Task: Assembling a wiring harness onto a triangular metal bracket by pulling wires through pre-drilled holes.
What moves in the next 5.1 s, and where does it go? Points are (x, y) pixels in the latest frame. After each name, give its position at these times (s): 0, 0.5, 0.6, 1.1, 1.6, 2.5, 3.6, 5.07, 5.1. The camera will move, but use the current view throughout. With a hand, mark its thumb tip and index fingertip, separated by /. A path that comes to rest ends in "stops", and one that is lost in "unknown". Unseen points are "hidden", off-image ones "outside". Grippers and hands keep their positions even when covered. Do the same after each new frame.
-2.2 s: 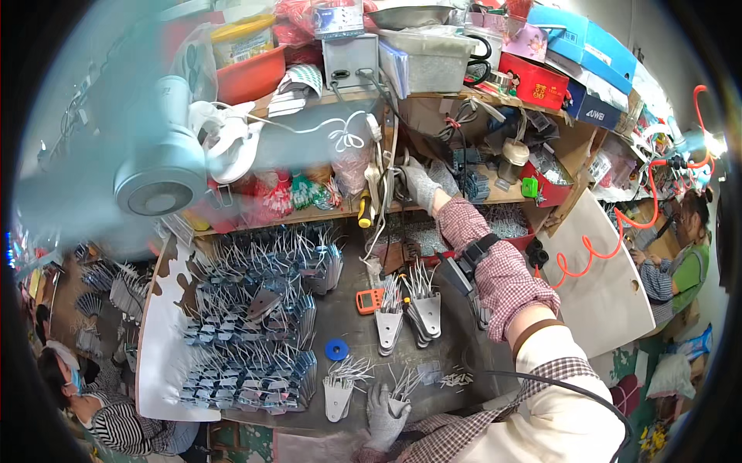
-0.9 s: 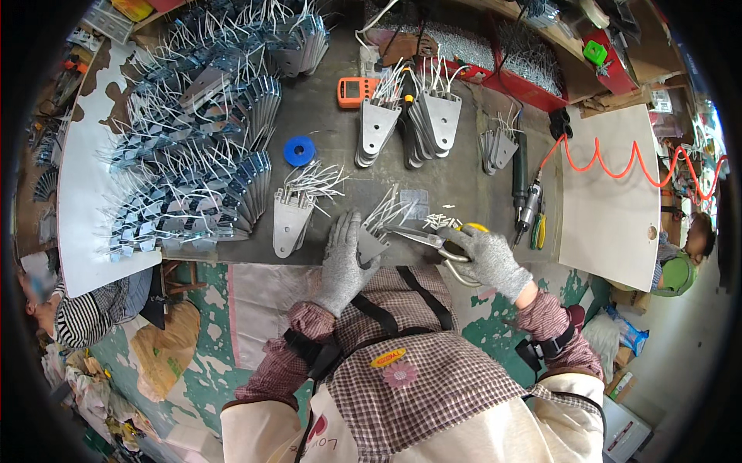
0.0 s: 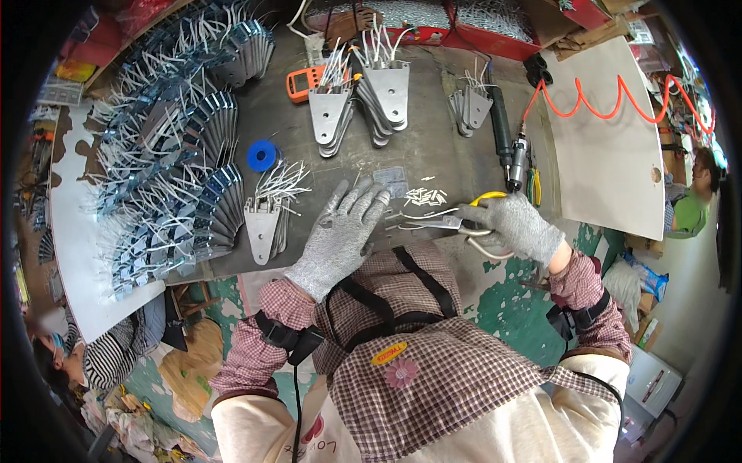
yellow-handled scissors: (461, 225) (443, 137) stops
triangular metal bracket with wires: (350, 231) (352, 229) (353, 228) (351, 227) (348, 230) (340, 226) (312, 227) outside outside
left hand: (366, 244)/(385, 192) (369, 238)/(334, 195) (362, 239)/(334, 199) (359, 226)/(340, 195) (363, 243)/(328, 204) (364, 244)/(314, 190) (357, 228)/(264, 152) (371, 228)/(366, 199) (371, 229)/(367, 201)
right hand: (472, 230)/(461, 207) (393, 194)/(389, 182) (367, 202)/(365, 198) (438, 173)/(434, 166) (363, 205)/(369, 203) (388, 200)/(384, 193) (387, 197)/(392, 181) outside outside

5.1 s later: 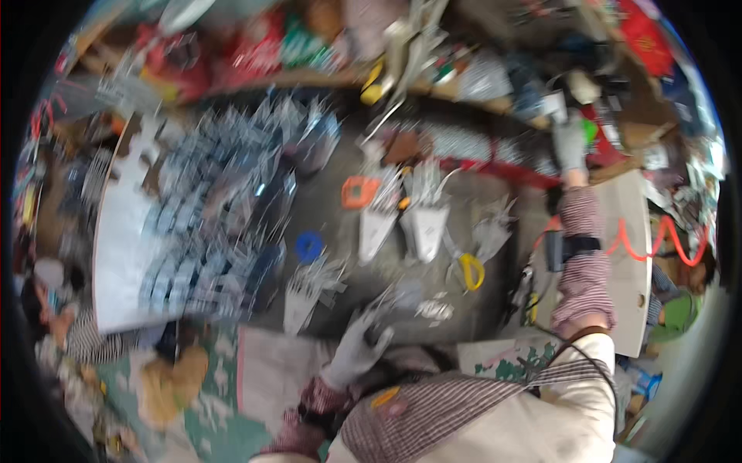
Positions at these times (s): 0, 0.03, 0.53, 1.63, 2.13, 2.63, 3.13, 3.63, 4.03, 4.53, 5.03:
triangular metal bracket with wires: (555, 105) (550, 104) (537, 119) stops
triangular metal bracket with wires: (298, 310) (298, 310) (296, 307) (368, 316) hidden hidden hidden hidden hidden (366, 326) (365, 329)
left hand: (381, 331)/(381, 308) (381, 332)/(382, 309) (310, 316)/(275, 288) (377, 310)/(368, 292) (384, 292)/(382, 285) (381, 296)/(378, 294) (387, 299)/(383, 297) (382, 304)/(375, 288) (375, 323)/(365, 297) (370, 326)/(359, 295) (368, 282)/(358, 276)
right hand: (543, 107)/(554, 106) (549, 108)/(559, 109) (480, 263)/(478, 253) (449, 281)/(450, 276) (430, 299)/(429, 290) (394, 283)/(394, 277) (391, 283)/(391, 274) (388, 292)/(385, 279) (378, 310)/(374, 300) (377, 316)/(375, 309) (424, 300)/(429, 293)

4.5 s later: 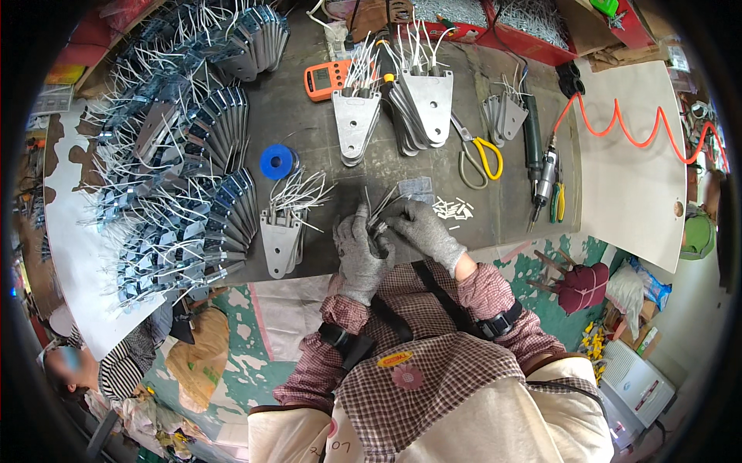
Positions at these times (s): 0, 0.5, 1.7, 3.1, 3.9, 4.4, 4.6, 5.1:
triangular metal bracket with wires: (377, 243) (375, 248) (375, 248) hidden (373, 237) (373, 248) (359, 260) hidden
triangular metal bracket with wires: (278, 244) (278, 244) (278, 244) (278, 244) (278, 244) (278, 244) (285, 237) (368, 251)
left hand: (380, 240)/(361, 204) (370, 185)/(356, 179) (383, 189)/(378, 193) (377, 215)/(347, 178) (380, 232)/(347, 193) (383, 256)/(354, 216) (315, 241)/(267, 214) (377, 262)/(348, 224)
right hand: (387, 227)/(383, 218) (441, 200)/(446, 190) (385, 175)/(386, 159) (383, 199)/(380, 183) (375, 215)/(371, 210) (424, 195)/(419, 183) (417, 206)/(410, 204) (366, 212)/(360, 204)

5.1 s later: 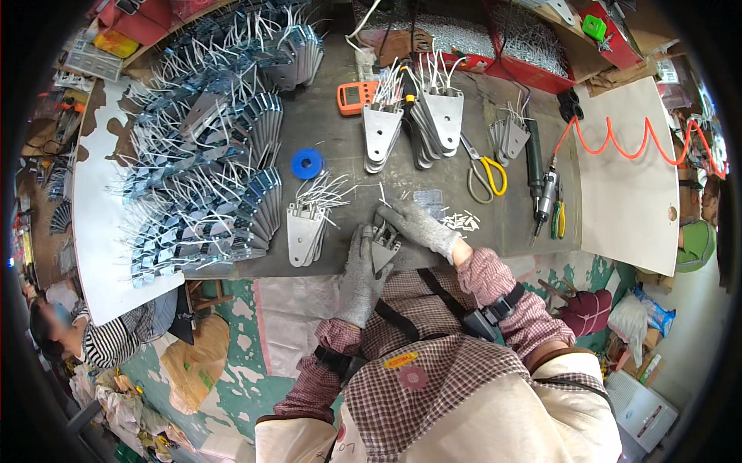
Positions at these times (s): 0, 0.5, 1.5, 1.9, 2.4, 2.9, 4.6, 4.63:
left hand: (390, 267)/(366, 227) (404, 238)/(389, 210) (405, 211)/(401, 212) (408, 209)/(404, 211) (409, 213)/(400, 210) stops
right hand: (383, 217)/(378, 211) (467, 198)/(467, 193) (417, 196)/(415, 188) (416, 195)/(414, 186) (415, 202)/(412, 186) (421, 198)/(417, 191) (416, 201)/(413, 188) (415, 203)/(412, 189)

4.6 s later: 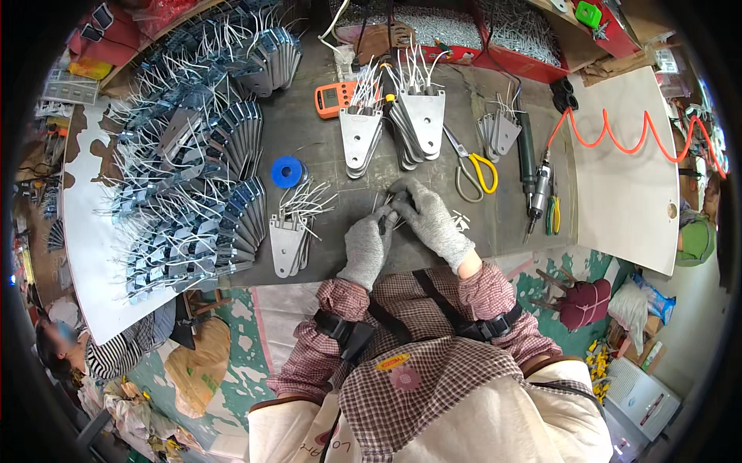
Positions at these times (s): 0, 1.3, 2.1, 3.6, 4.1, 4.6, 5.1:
triangular metal bracket with wires: hidden hidden (375, 253) (369, 244) (356, 249) hidden hidden
triangular metal bracket with wires: (285, 245) (285, 245) (285, 245) (285, 245) (290, 235) (363, 253) (373, 255)
left hand: (394, 216)/(385, 206) (376, 221)/(368, 194) (377, 199)/(376, 201) (370, 236)/(343, 203) (305, 241)/(264, 212) (377, 263)/(342, 229) (379, 251)/(361, 218)
right hand: (398, 203)/(394, 188) (436, 216)/(436, 206) (385, 186)/(384, 178) (372, 230)/(365, 224) (351, 267)/(343, 258) (373, 225)/(363, 218) (429, 183)/(427, 178)

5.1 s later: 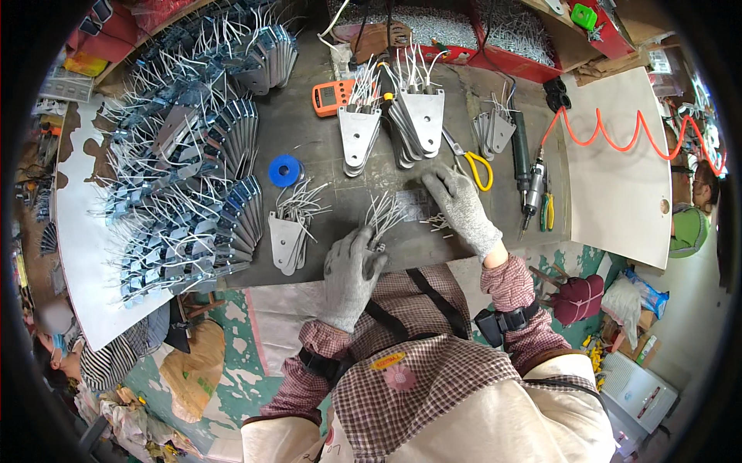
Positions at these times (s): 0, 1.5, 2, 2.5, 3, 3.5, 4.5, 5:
left hand: (378, 254)/(360, 220) (391, 210)/(385, 212) (392, 209)/(384, 200) (380, 242)/(366, 213) (378, 243)/(357, 206) (370, 203)/(367, 207) (370, 207)/(362, 197) (376, 201)/(371, 202)
right hand: (429, 184)/(426, 179) (401, 196)/(402, 179) (398, 195)/(393, 177) (385, 234)/(381, 223) (379, 242)/(373, 234) (437, 219)/(432, 209) (415, 196)/(414, 188) (381, 185)/(381, 176)

